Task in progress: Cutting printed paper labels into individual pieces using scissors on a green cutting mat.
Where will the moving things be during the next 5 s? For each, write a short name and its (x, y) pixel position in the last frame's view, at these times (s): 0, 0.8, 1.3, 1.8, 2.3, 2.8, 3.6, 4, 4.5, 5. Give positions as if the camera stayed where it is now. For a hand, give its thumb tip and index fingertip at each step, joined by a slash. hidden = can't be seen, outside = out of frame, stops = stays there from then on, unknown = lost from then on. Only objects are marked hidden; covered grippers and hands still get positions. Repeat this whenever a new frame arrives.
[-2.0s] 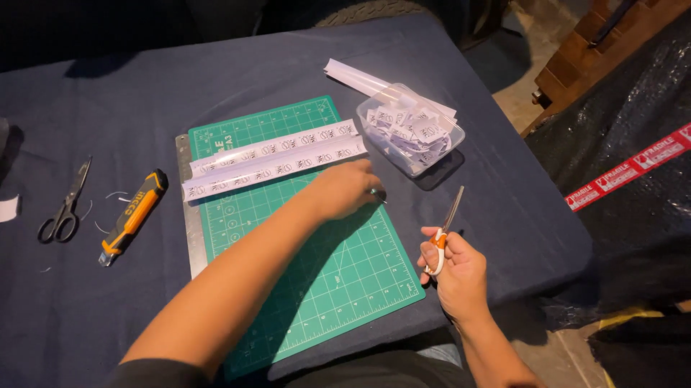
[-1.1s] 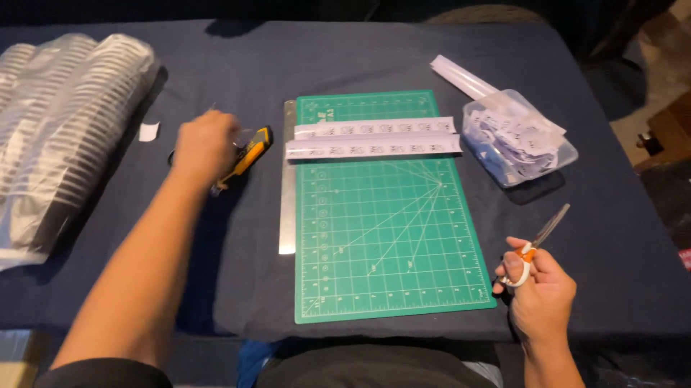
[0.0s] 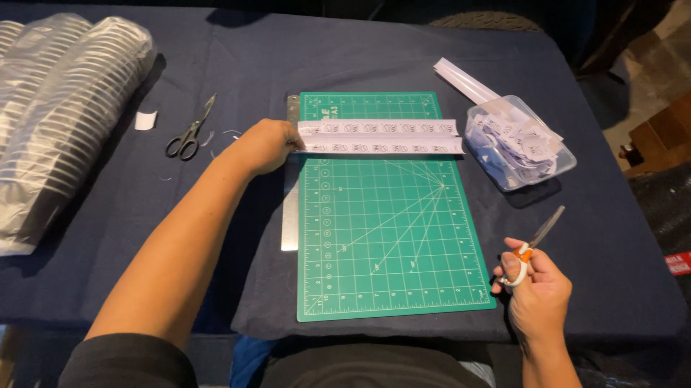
printed label strip: (378, 144) (379, 149) (379, 147) (375, 148) (376, 152) (377, 156) stops
left hand: (291, 145)/(303, 151) (301, 149)/(292, 146) (302, 147)/(289, 146) (287, 146)/(285, 149) (290, 157)/(286, 148) (296, 171)/(281, 163) (294, 172)/(286, 165) (293, 171)/(281, 172) (301, 174)/(291, 169) (303, 184)/(283, 173)

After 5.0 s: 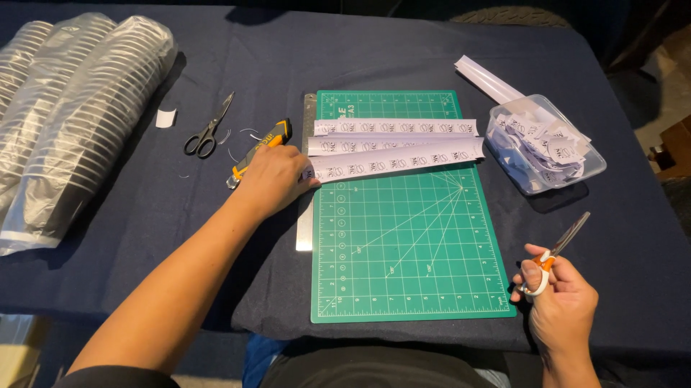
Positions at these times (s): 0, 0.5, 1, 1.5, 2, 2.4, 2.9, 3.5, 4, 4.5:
orange and white scissors: (548, 257) (548, 257) (547, 256) (541, 254) (533, 251) (513, 262) (445, 255) (441, 243) stops
printed label strip: (394, 163) (394, 162) (391, 166) (365, 208) (358, 211) (365, 208) (354, 200) (362, 202) (372, 204) (371, 203)
left hand: (317, 185)/(298, 174) (317, 184)/(304, 168) (317, 176)/(298, 178) (285, 207)/(283, 197) (417, 211)/(405, 197) (426, 203)/(411, 205) (423, 189)/(407, 203) (424, 192)/(410, 208) stops
right hand: (526, 261)/(526, 250) (525, 260)/(525, 249) (524, 261)/(526, 249) (516, 262)/(520, 243) (516, 265)/(522, 239) (488, 277)/(493, 254) (431, 268)/(433, 249) (426, 255)/(429, 238) stops

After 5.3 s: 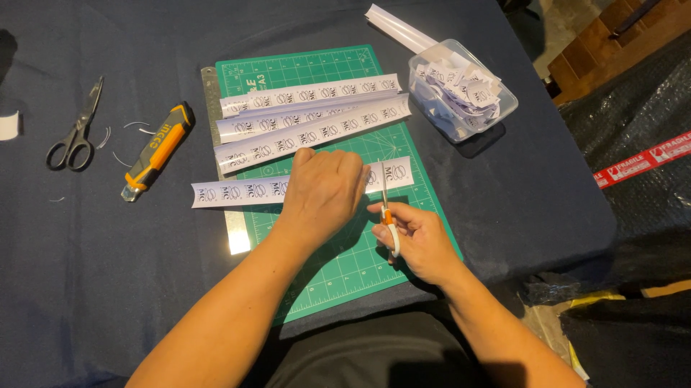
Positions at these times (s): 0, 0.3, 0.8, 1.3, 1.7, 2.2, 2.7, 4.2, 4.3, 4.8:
orange and white scissors: (388, 212) (386, 213) (385, 213) (385, 213) (384, 213) (385, 213) (385, 213) (407, 234) (395, 234) (385, 228)
printed label strip: (303, 186) (303, 186) (301, 187) (300, 187) (300, 187) (300, 187) (284, 190) (307, 191) (307, 192) (314, 195)
left hand: (359, 164)/(351, 178) (359, 164)/(352, 180) (358, 163)/(350, 179) (360, 163)/(350, 179) (361, 164)/(349, 180) (360, 163)/(349, 179) (358, 162)/(348, 181) (362, 175)/(349, 186) (365, 177)/(351, 189) (366, 182)/(361, 193)
right hand: (373, 229)/(371, 211) (373, 231)/(371, 212) (371, 230)/(372, 216) (371, 231)/(371, 219) (371, 229)/(372, 219) (371, 229)/(371, 219) (370, 229)/(372, 220) (392, 251)/(390, 233) (383, 250)/(382, 230) (373, 245)/(372, 225)

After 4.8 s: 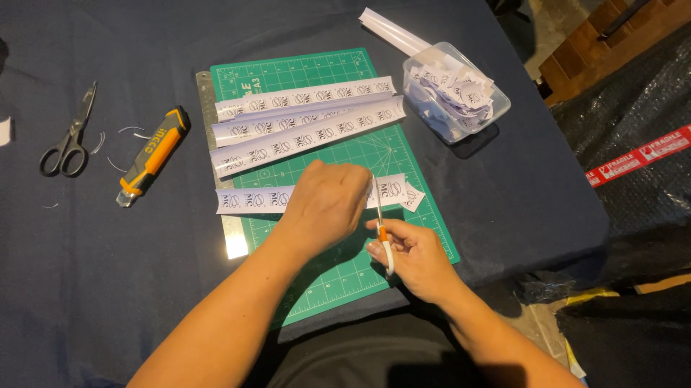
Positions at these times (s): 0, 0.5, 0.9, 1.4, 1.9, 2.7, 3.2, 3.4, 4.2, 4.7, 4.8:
orange and white scissors: (382, 230) (382, 229) (381, 230) (382, 230) (382, 229) (407, 220) (385, 229) stops
printed label strip: (311, 197) (311, 199) (311, 200) (311, 201) (297, 202) (323, 191) (331, 198) stops
right hand: (371, 247)/(369, 227) (369, 248)/(366, 230) (368, 247)/(367, 231) (367, 247)/(367, 232) (367, 245)/(368, 232) (395, 235)/(388, 219) (372, 247)/(369, 228) stops

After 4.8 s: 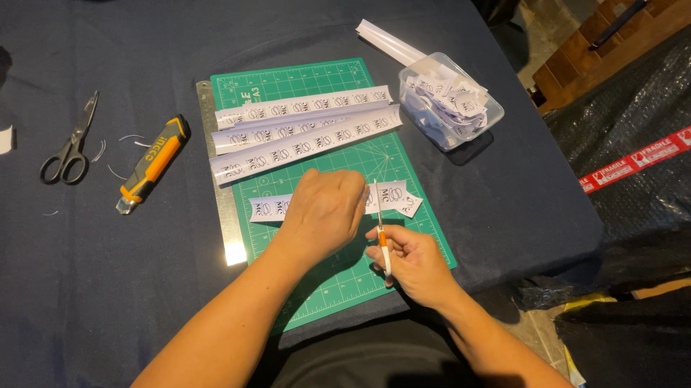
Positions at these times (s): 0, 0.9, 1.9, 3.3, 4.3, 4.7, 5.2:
orange and white scissors: (381, 234) (403, 205) (385, 236) (384, 237) (385, 237) (408, 202) (403, 237)
printed label strip: (328, 204) (320, 209) (343, 206) (341, 204) (328, 206) (336, 213) (352, 197)
left hand: (361, 186)/(354, 203) (375, 199)/(362, 207) (365, 189)/(355, 206) (365, 189)/(357, 203) (366, 188)/(356, 203) (375, 199)/(363, 207) (357, 187)/(349, 197)
right hand: (368, 252)/(368, 237) (377, 220)/(383, 201) (372, 254)/(369, 237) (371, 254)/(370, 240) (370, 253)/(369, 242) (385, 214)/(390, 196) (390, 252)/(383, 238)

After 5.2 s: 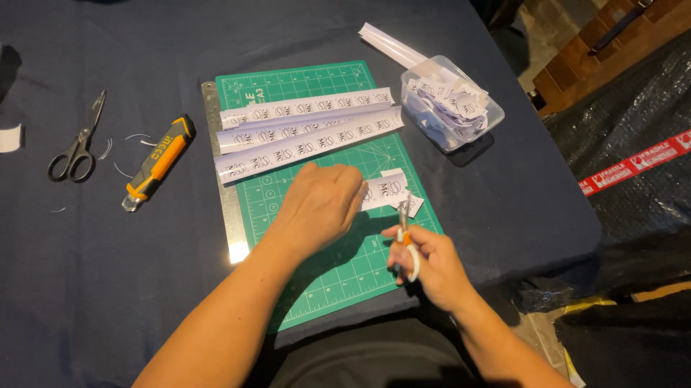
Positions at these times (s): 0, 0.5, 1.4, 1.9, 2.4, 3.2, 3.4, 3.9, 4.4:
orange and white scissors: (405, 236) (389, 240) (387, 241) (387, 242) (388, 241) (407, 233) (392, 241) stops
printed label strip: (354, 196) (369, 208) (370, 208) (371, 208) (372, 210) (374, 193) (382, 203) stops
left hand: (360, 186)/(352, 196) (374, 200)/(366, 205) (373, 196)/(365, 204) (374, 196)/(366, 203) (374, 197)/(367, 203) (364, 189)/(353, 199) (374, 196)/(362, 209) (373, 196)/(366, 212) (373, 194)/(368, 208)
right hand: (392, 250)/(384, 237) (377, 259)/(373, 241) (372, 259)/(372, 245) (372, 258)/(373, 245) (373, 258)/(374, 246) (394, 249)/(387, 237) (380, 258)/(376, 240) (376, 257)/(372, 243) (373, 256)/(372, 244)

